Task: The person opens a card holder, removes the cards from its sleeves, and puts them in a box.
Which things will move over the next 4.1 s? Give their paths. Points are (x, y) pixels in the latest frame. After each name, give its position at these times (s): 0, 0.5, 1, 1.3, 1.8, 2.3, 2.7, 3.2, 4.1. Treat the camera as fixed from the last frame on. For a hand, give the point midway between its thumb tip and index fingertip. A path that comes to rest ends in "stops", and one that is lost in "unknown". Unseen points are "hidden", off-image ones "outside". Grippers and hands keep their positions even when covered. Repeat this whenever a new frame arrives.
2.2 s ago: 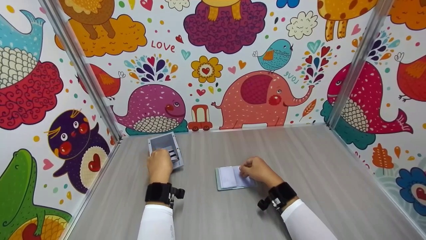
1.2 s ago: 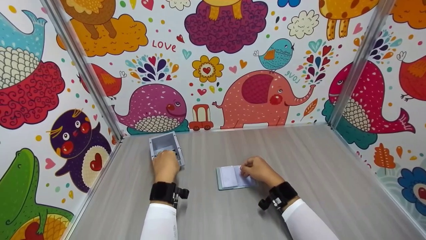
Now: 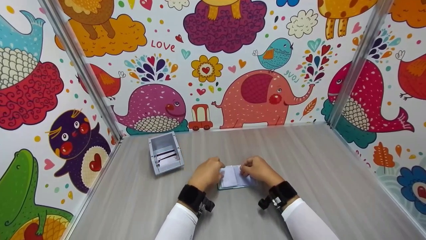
right hand: (240, 173) (240, 173) (241, 173) (241, 173) (241, 173) (235, 174) (232, 182) (237, 184) (244, 179)

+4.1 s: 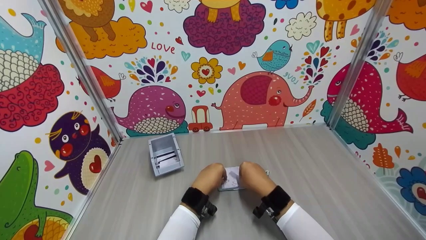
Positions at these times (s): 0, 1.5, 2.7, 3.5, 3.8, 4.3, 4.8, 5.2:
right hand: (244, 181) (255, 179) (238, 179) stops

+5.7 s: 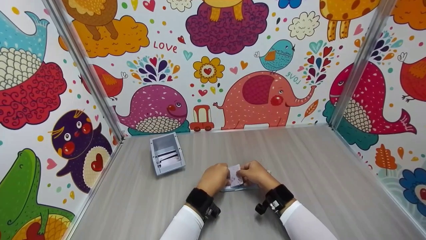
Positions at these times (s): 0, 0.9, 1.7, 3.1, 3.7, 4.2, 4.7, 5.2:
white printed card with black stripe: (235, 175) (244, 169) (238, 158) (232, 156) (208, 145) (180, 145) (170, 156) hidden
left hand: (229, 184) (227, 185) (228, 159) (228, 158) (205, 150) (179, 149) (167, 159) (171, 163)
right hand: (238, 179) (249, 171) (242, 161) (238, 163) (240, 172) (244, 176) stops

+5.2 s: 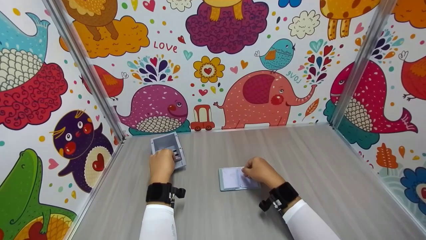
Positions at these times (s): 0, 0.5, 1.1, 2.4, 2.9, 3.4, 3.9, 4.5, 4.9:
left hand: (172, 163) (174, 166) (188, 158) (226, 183) stops

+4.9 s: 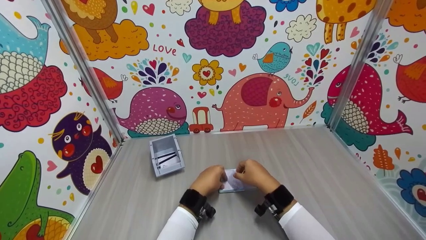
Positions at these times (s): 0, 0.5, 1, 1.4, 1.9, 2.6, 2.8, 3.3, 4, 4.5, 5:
right hand: (236, 179) (230, 186) (233, 188) (237, 185) (240, 179) (248, 174) (248, 176) (251, 179) (240, 182) stops

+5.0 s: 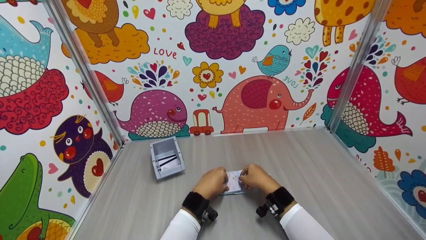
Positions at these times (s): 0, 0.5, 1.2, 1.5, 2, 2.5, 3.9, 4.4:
white printed card with black stripe: (234, 181) (234, 181) (234, 180) (235, 179) (234, 179) (237, 177) (236, 160) (234, 161)
left hand: (225, 190) (228, 189) (226, 190) (226, 189) (226, 189) (226, 190) (227, 162) (231, 161)
right hand: (241, 183) (238, 180) (237, 182) (239, 181) (236, 182) (241, 181) (239, 164) (237, 164)

